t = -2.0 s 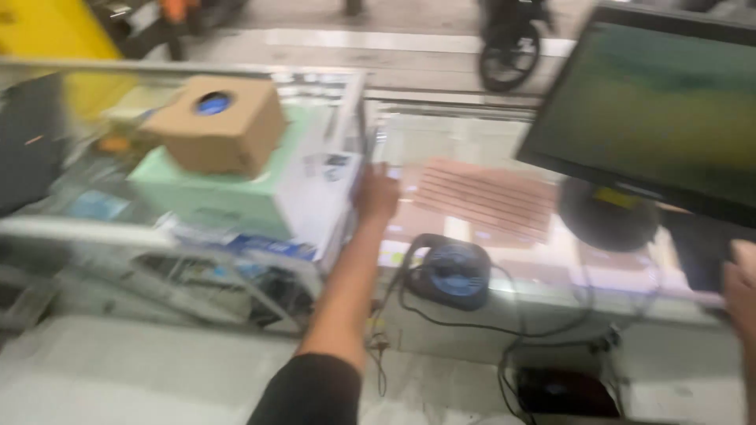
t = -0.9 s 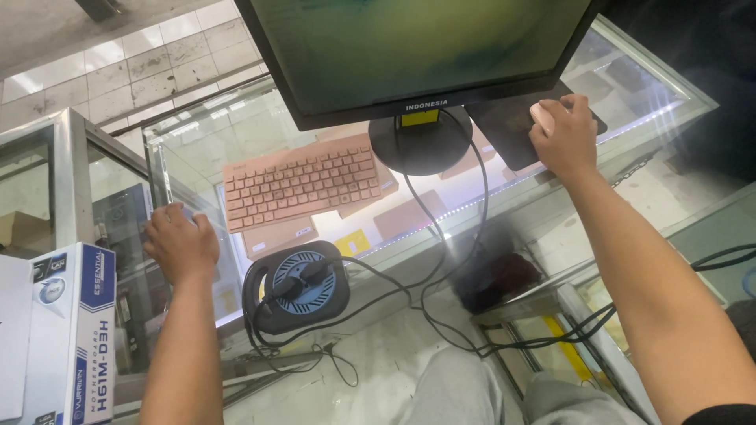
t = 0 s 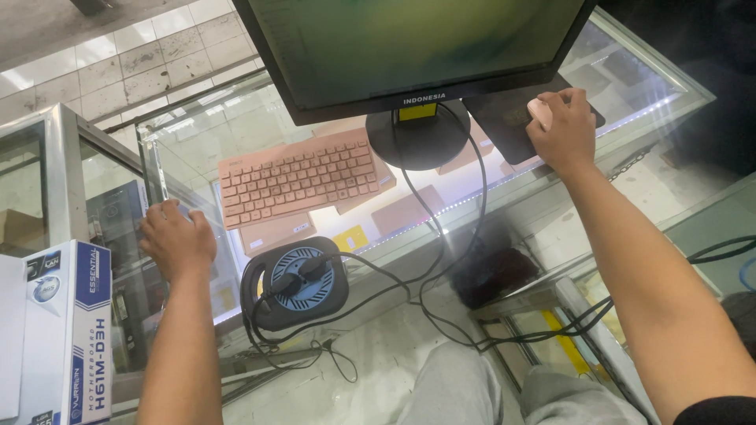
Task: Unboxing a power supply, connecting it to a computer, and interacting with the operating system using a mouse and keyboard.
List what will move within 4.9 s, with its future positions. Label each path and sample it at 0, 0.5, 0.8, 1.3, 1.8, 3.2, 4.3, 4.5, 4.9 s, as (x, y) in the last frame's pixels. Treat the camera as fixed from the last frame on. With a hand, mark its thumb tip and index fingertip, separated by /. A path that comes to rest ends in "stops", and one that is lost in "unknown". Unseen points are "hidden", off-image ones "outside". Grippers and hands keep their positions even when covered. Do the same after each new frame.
pink computer mouse: (541, 112) (541, 114) (541, 113) (541, 112) (542, 109) (571, 117) (562, 111) (546, 109) (537, 113)
right hand: (538, 121)/(542, 101) (537, 121)/(541, 103) (538, 120)/(541, 104) (537, 120)/(541, 102) (536, 117)/(543, 99) (521, 154)/(563, 122) (528, 137)/(567, 105) (524, 128)/(542, 98) (534, 122)/(536, 98)

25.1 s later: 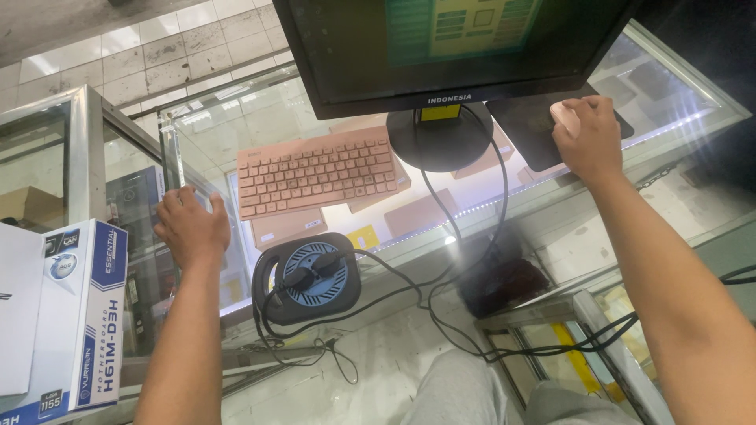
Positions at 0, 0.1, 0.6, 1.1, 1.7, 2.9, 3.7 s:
left hand: (212, 193)/(192, 190) (213, 193)/(192, 189) (213, 193)/(193, 190) (212, 193)/(192, 190) (213, 193)/(193, 190) (215, 197)/(194, 194) (210, 196)/(209, 188)

